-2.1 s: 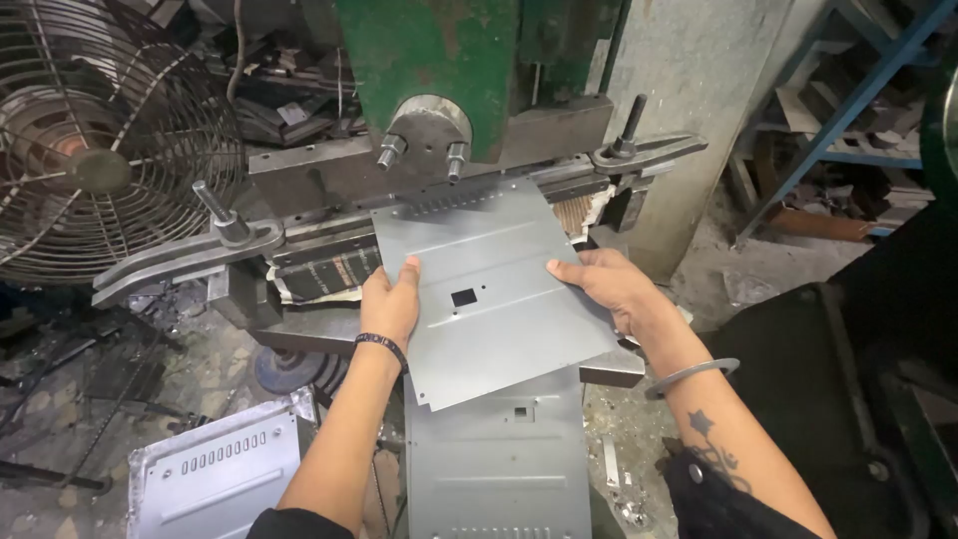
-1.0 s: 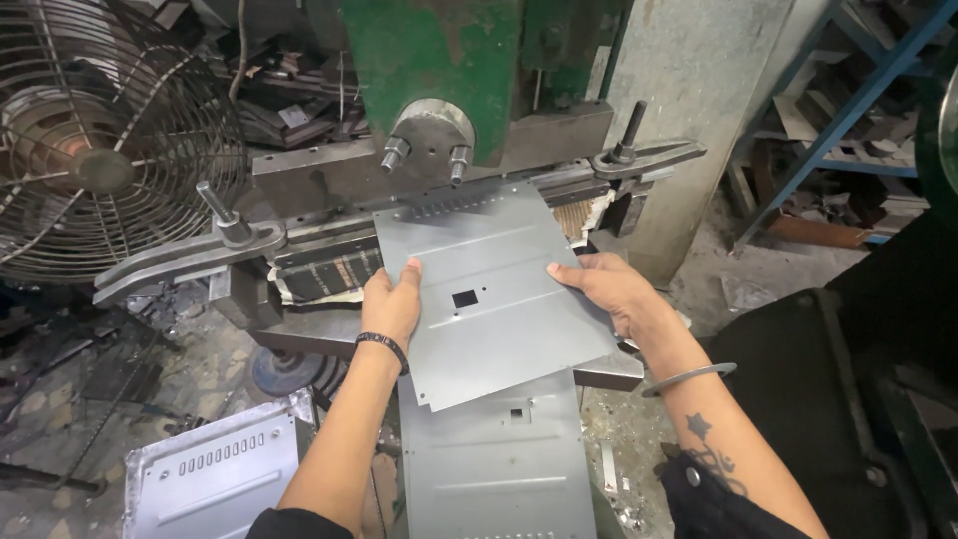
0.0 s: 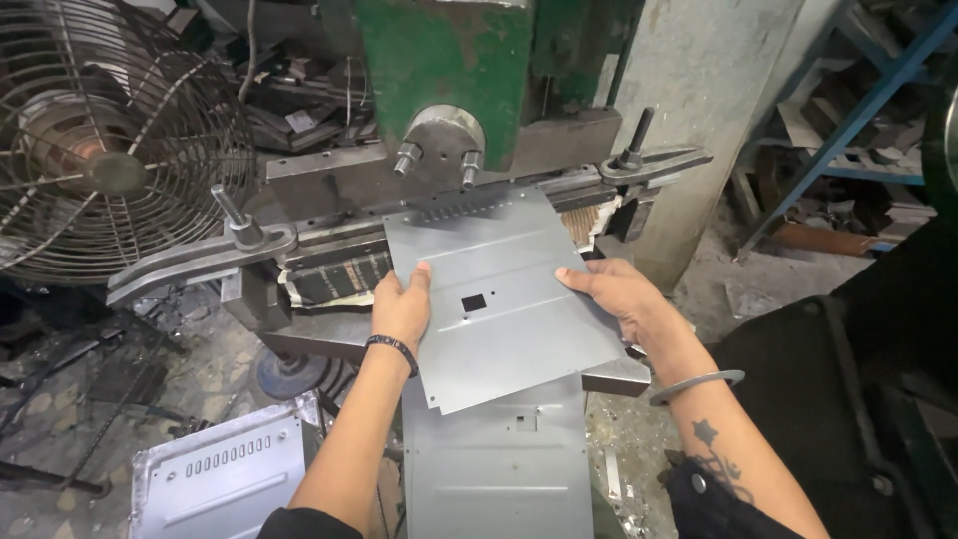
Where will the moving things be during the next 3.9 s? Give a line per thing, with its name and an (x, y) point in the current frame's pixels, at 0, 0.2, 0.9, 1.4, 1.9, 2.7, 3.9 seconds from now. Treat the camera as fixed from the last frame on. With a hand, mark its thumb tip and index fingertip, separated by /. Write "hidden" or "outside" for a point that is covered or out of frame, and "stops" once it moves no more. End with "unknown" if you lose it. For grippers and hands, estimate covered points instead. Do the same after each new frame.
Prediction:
grey vented sheet-metal panel: (498, 296) (500, 297) (487, 331) (404, 425) (483, 332) (500, 299) (491, 452)
left hand: (423, 264)/(423, 266) (423, 262)/(424, 266) (411, 287)/(404, 321) (524, 367)/(471, 382) (417, 307)/(395, 298) (422, 264)/(423, 274) (426, 412)/(404, 417)
right hand: (559, 272)/(559, 283) (559, 272)/(560, 284) (602, 339)/(551, 339) (486, 417)/(481, 414) (566, 309)/(545, 318) (568, 275)/(557, 291) (550, 448)/(585, 422)

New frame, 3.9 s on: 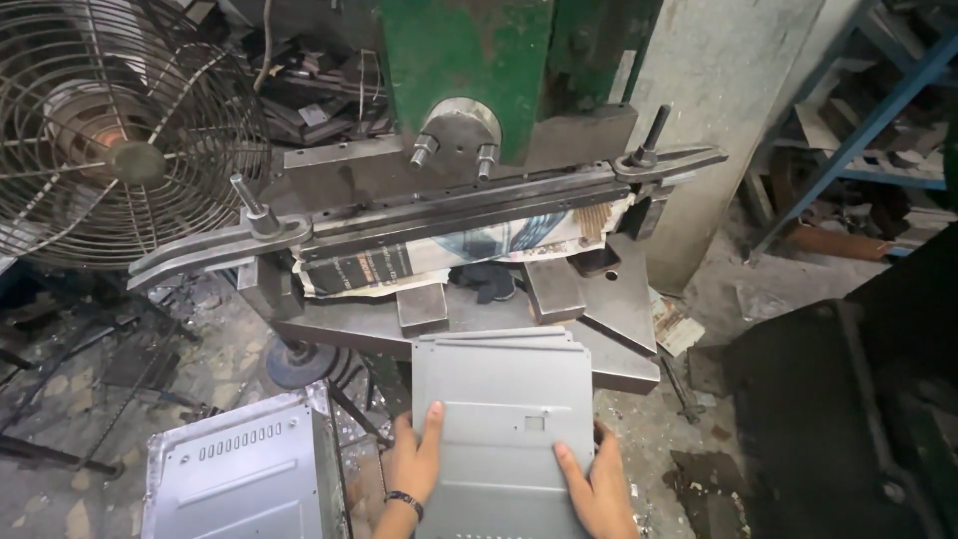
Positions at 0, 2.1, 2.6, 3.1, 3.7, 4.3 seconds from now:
grey vented sheet-metal panel: (239, 488) hidden hidden hidden (442, 343) (495, 306)
right hand: (562, 448)/(598, 422) (591, 388)/(597, 377) (586, 398)/(587, 388) (576, 393)/(578, 381) (555, 306)/(543, 312) (569, 270)/(566, 277)

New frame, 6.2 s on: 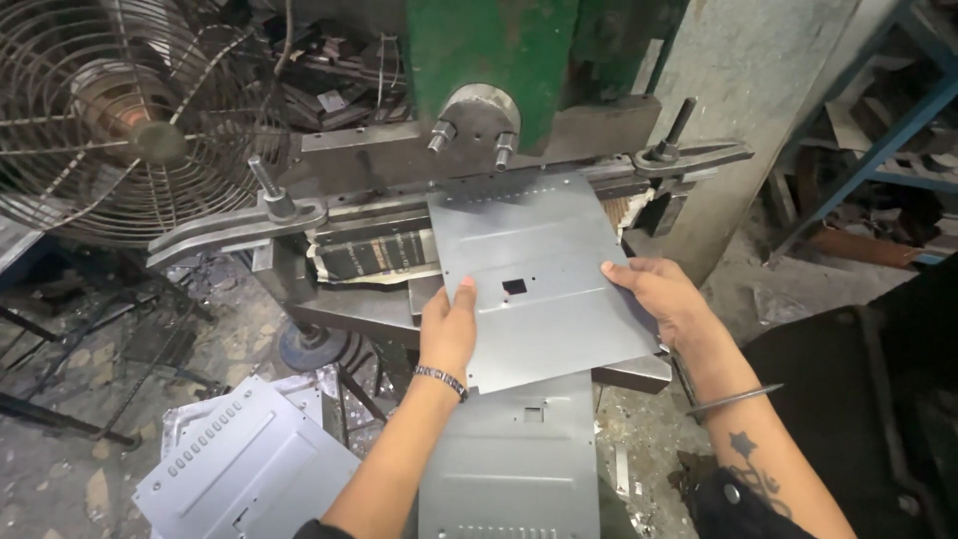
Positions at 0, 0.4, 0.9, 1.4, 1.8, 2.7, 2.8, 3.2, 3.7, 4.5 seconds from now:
grey vented sheet-metal panel: (539, 279) (503, 281) (505, 282) (525, 282) (528, 282) (526, 284) (525, 287) (516, 307) (413, 431) (525, 298)
left hand: (468, 278)/(482, 283) (431, 284)/(450, 289) (430, 283)/(448, 285) (451, 280)/(466, 287) (454, 280)/(467, 288) (454, 281)/(468, 287) (452, 286)/(465, 293) (447, 317)/(454, 320) (531, 399)/(471, 360) (444, 273)/(425, 274)
right hand: (606, 266)/(604, 277) (573, 271)/(566, 282) (572, 271)/(567, 281) (592, 269)/(587, 279) (593, 269)/(587, 278) (593, 270)/(590, 282) (592, 274)/(589, 284) (601, 319)/(600, 320) (604, 351)/(551, 350) (603, 273)/(587, 283)

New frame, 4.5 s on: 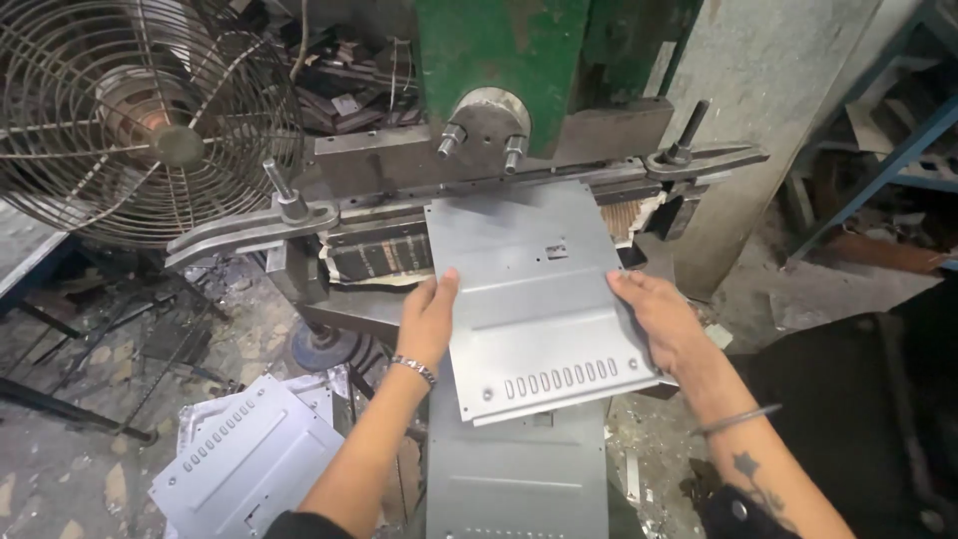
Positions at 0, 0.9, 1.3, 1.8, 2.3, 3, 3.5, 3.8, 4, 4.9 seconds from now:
grey vented sheet-metal panel: (533, 299) (526, 283) (526, 283) (527, 284) (511, 425) (517, 440) stops
grey vented sheet-metal panel: (254, 479) (254, 479) (254, 479) (254, 479) (254, 479) (254, 479) hidden hidden hidden (533, 287)
left hand: (453, 274)/(435, 275) (439, 254)/(448, 262) (439, 253)/(444, 258) (441, 257)/(447, 267) (453, 419)/(409, 396) (355, 400)/(321, 392) unknown
right hand: (611, 276)/(596, 286) (596, 253)/(587, 265) (596, 252)/(588, 264) (595, 260)/(586, 268) (566, 437)/(626, 401) (584, 430)/(623, 403) (638, 413)/(657, 390) (600, 404)/(592, 391) (554, 388)/(523, 387) (601, 276)/(599, 284)

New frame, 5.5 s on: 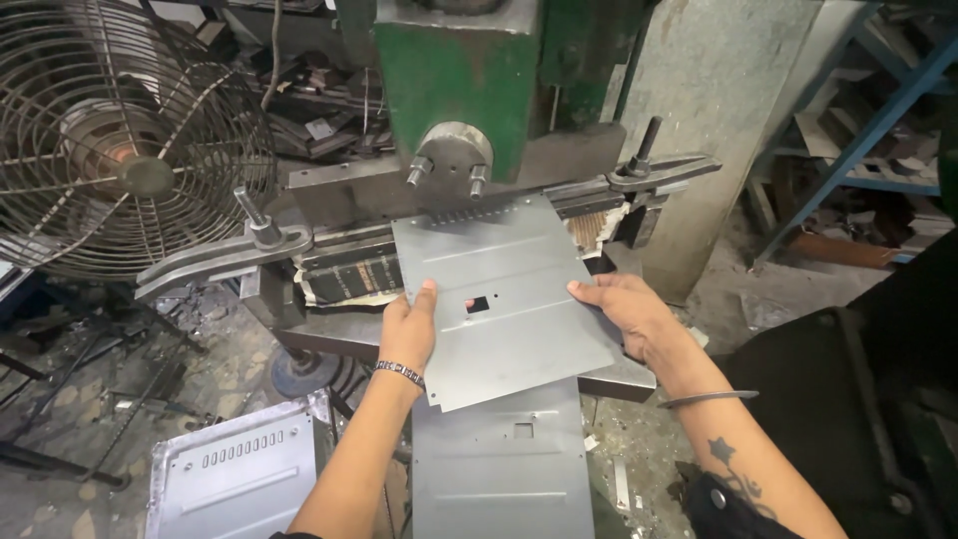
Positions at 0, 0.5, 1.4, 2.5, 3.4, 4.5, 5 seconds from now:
grey vented sheet-metal panel: (503, 299) (499, 307) (386, 440) (501, 303) (504, 304) (495, 444) (496, 457)
left hand: (428, 282)/(445, 286) (430, 302)/(427, 299) (512, 388)/(449, 376) (412, 271)/(426, 285) (416, 274)/(429, 281) (434, 424)/(389, 401) (432, 437)/(418, 440)
right hand: (571, 285)/(570, 294) (573, 297)/(564, 291) (539, 396)/(514, 393) (558, 275)/(550, 285) (560, 274)/(553, 282) (564, 440)/(612, 397) (562, 426)/(571, 426)

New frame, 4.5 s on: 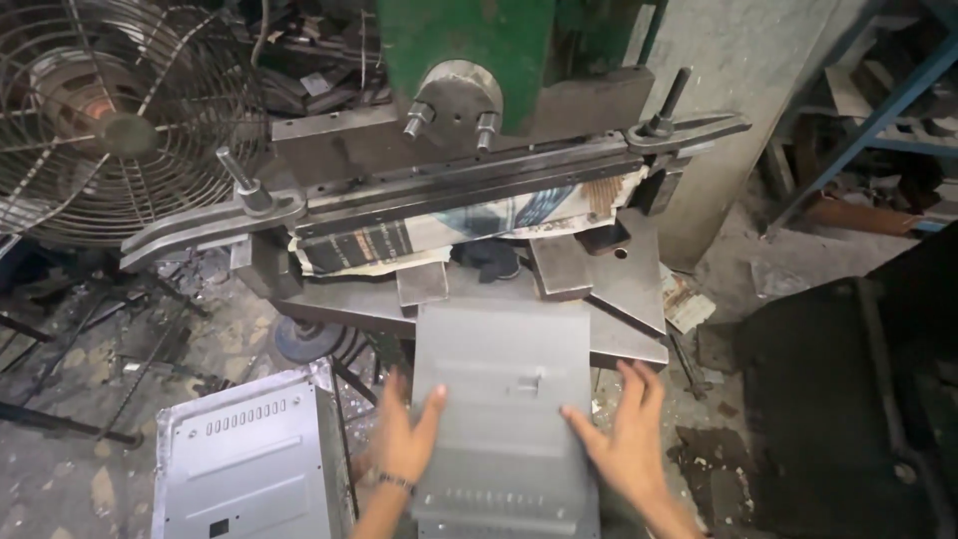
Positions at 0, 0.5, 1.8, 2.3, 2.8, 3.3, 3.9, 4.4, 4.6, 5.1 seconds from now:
grey vented sheet-metal panel: (503, 412) (504, 424) (516, 441) stops
grey vented sheet-metal panel: (245, 476) (245, 476) (245, 476) (281, 449) (310, 427) (517, 267) (518, 264) (513, 276) (503, 305) (430, 387)
left hand: (441, 389)/(396, 367) (439, 402)/(426, 404) (239, 376)/(215, 377) unknown
right hand: (573, 407)/(623, 365) (571, 393)/(579, 392) (633, 380)/(641, 378) (611, 374)/(611, 366) (545, 372)/(510, 383) (591, 235)/(592, 245) (588, 232)/(592, 241) (590, 253)/(588, 255) (592, 286)/(575, 311) (499, 369)/(493, 358)

